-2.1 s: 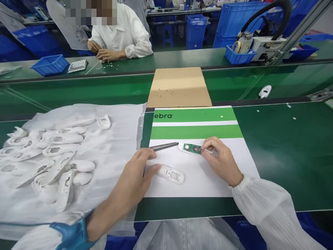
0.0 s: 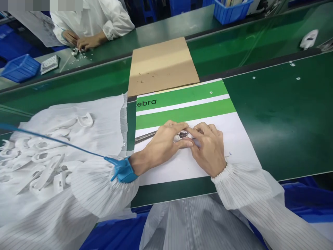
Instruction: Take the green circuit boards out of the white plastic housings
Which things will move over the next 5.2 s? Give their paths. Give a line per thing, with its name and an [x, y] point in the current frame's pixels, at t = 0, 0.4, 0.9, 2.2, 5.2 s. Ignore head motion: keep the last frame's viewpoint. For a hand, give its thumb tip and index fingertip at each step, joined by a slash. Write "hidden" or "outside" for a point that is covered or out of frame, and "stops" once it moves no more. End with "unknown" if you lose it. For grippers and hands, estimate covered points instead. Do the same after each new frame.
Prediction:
white thermometer body with green circuit board: [183, 137] [182, 132] [182, 133] [175, 151] [203, 17]
white plastic housing cover: [182, 135] [181, 130] [181, 131] [175, 150] [203, 17]
left hand: [194, 140]/[193, 129] [195, 137]/[192, 127] [184, 140]/[184, 127] [171, 154]/[178, 148] [153, 47]/[150, 46]
right hand: [187, 134]/[184, 126] [188, 134]/[184, 126] [191, 131]/[187, 124] [182, 151]/[180, 146] unknown

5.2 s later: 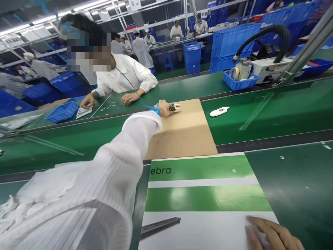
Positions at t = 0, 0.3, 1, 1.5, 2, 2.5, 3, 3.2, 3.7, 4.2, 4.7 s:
white thermometer body with green circuit board: [174, 105] [168, 105] [180, 193] stops
left hand: [175, 111]/[172, 109] [176, 114]/[172, 111] outside/[191, 247] outside outside outside outside outside/[205, 249] outside/[207, 249] outside/[205, 239] outside

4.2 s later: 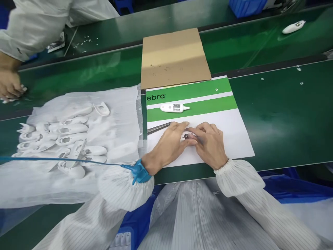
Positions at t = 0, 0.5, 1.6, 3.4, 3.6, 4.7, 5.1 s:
white thermometer body with green circuit board: [187, 137] [180, 137] [171, 139] [220, 38] stops
white thermometer body with green circuit board: [174, 108] [174, 108] [174, 108] [174, 108] [174, 113] [188, 143] [195, 144]
white plastic housing cover: [185, 135] [179, 136] [171, 138] [220, 38] stops
white plastic housing cover: hidden hidden hidden hidden hidden [166, 141] [191, 139]
left hand: [193, 140]/[192, 127] [191, 143]/[191, 133] [191, 139]/[189, 136] [171, 148]/[174, 141] [140, 133]/[143, 126] [167, 144]/[166, 140] [191, 145]/[191, 139]
right hand: [190, 135]/[187, 130] [193, 136]/[190, 130] [194, 142]/[190, 139] unknown

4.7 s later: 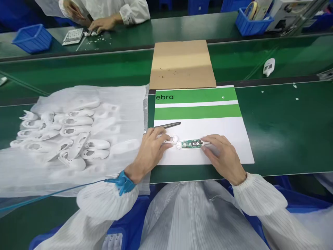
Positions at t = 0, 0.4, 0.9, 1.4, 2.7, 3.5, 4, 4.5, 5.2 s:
white thermometer body with green circuit board: [191, 144] [199, 145] [200, 144] [198, 143] [194, 141] [192, 141] [191, 140] [192, 141] [192, 147]
white plastic housing cover: [170, 140] [194, 140] [198, 142] [196, 141] [192, 139] [190, 140] [191, 141] [191, 141] [192, 146]
left hand: [170, 143]/[169, 139] [194, 145]/[194, 140] [197, 147]/[199, 140] [202, 147]/[202, 136] [193, 143]/[195, 135] [202, 146]/[195, 135] [202, 147]/[196, 136] [191, 147]/[193, 137] [192, 149]/[191, 143]
right hand: [204, 147]/[202, 139] [206, 146]/[203, 139] [207, 146]/[203, 141] [199, 143]/[197, 135] [206, 138]/[200, 135] [196, 142]/[193, 135] [199, 146]/[194, 136] [199, 141]/[194, 135] [195, 147]/[193, 143]

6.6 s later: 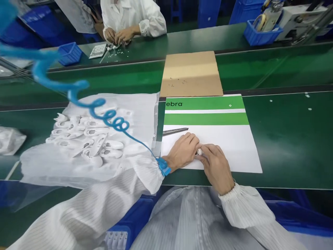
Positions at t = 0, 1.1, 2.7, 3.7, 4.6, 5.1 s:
white thermometer body with green circuit board: [199, 152] [198, 148] [213, 166] [236, 78] hidden hidden
white plastic housing cover: [199, 151] [197, 147] [214, 167] [236, 78] hidden hidden
left hand: [201, 145]/[198, 147] [194, 153]/[196, 148] [209, 176]/[207, 163] [182, 158]/[181, 142] [112, 118]/[107, 113] unknown
right hand: [199, 154]/[197, 149] [195, 130]/[195, 133] [201, 142]/[202, 151] [240, 73]/[241, 73] unknown

